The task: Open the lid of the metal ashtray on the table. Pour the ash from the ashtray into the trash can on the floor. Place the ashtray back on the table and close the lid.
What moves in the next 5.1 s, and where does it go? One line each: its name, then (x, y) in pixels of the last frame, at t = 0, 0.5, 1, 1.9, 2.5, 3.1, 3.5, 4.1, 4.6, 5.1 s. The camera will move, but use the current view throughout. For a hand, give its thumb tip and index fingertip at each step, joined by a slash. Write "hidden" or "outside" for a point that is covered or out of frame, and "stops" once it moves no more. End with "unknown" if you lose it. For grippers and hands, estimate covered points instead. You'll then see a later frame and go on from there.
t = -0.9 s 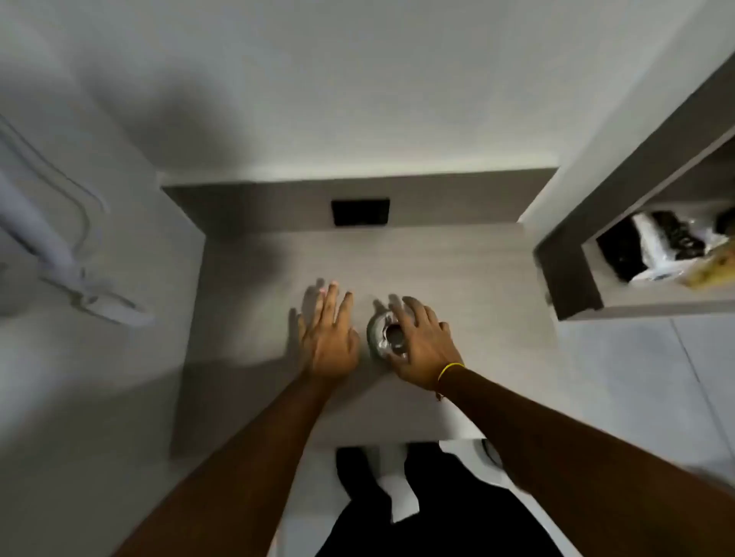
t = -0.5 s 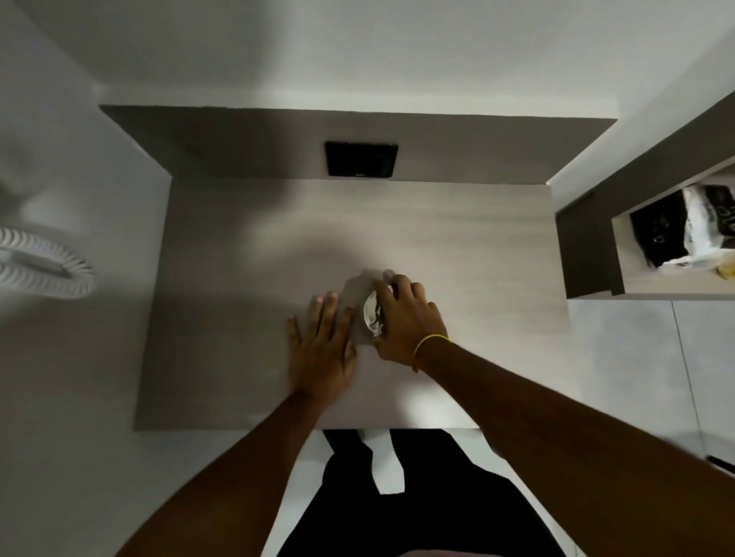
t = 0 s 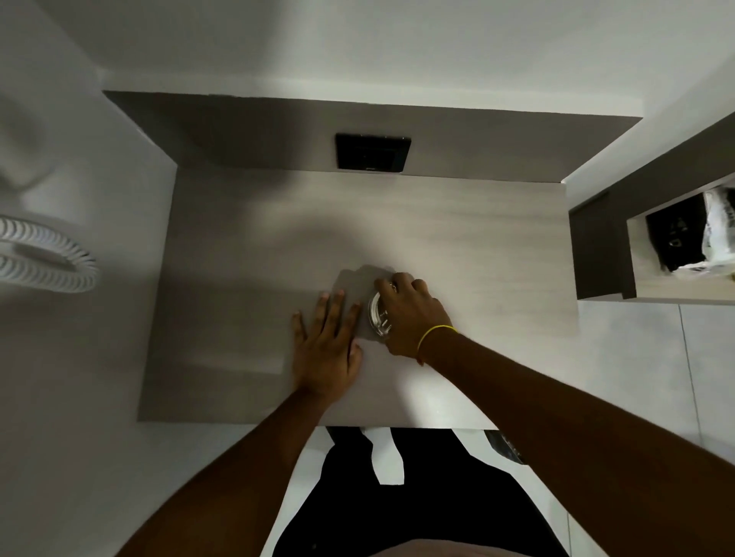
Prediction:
round metal ashtray lid with center hole: (393, 312) (462, 313) (465, 311) (470, 319) stops
round metal ashtray bowl: (393, 311) (393, 311) (393, 311) (583, 334) (609, 457) hidden hidden (561, 436) (660, 426) (468, 295)
left hand: (352, 344)/(352, 303) (354, 342)/(351, 304) (353, 341)/(350, 303) (496, 328)/(510, 289) (556, 497)/(587, 479) (498, 458)/(519, 438) (500, 454)/(523, 433) (518, 466)/(544, 442) (643, 463)/(699, 431) (409, 311)/(407, 266)
right hand: (387, 347)/(382, 286) (449, 343)/(458, 284) (451, 338)/(463, 286) (595, 359)/(609, 337) (612, 461)/(646, 444) (553, 437)/(561, 409) (552, 431)/(558, 400) (562, 439)/(579, 425) (687, 453)/(676, 437) (504, 298)/(494, 283)

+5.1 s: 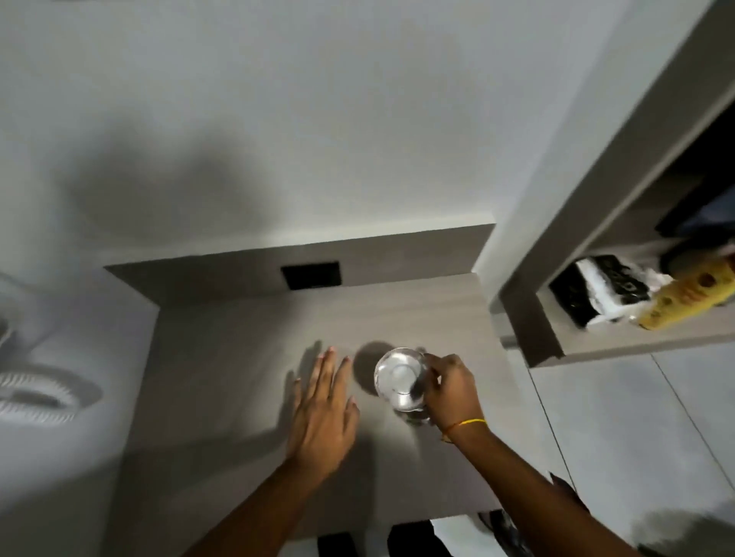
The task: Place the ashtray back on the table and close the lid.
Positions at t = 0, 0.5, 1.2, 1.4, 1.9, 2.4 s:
round metal ashtray lid with center hole: (417, 410) (417, 410) (412, 400) (410, 398) (341, 409) (342, 411)
round metal ashtray bowl: (403, 378) (345, 409) (345, 412) (345, 412) hidden hidden
left hand: (349, 400)/(344, 360) (315, 452)/(299, 418) stops
right hand: (428, 375)/(421, 363) (368, 402)/(355, 377) (394, 426)/(392, 376) (384, 423)/(395, 373) (325, 440)/(325, 384) (331, 446)/(322, 389)

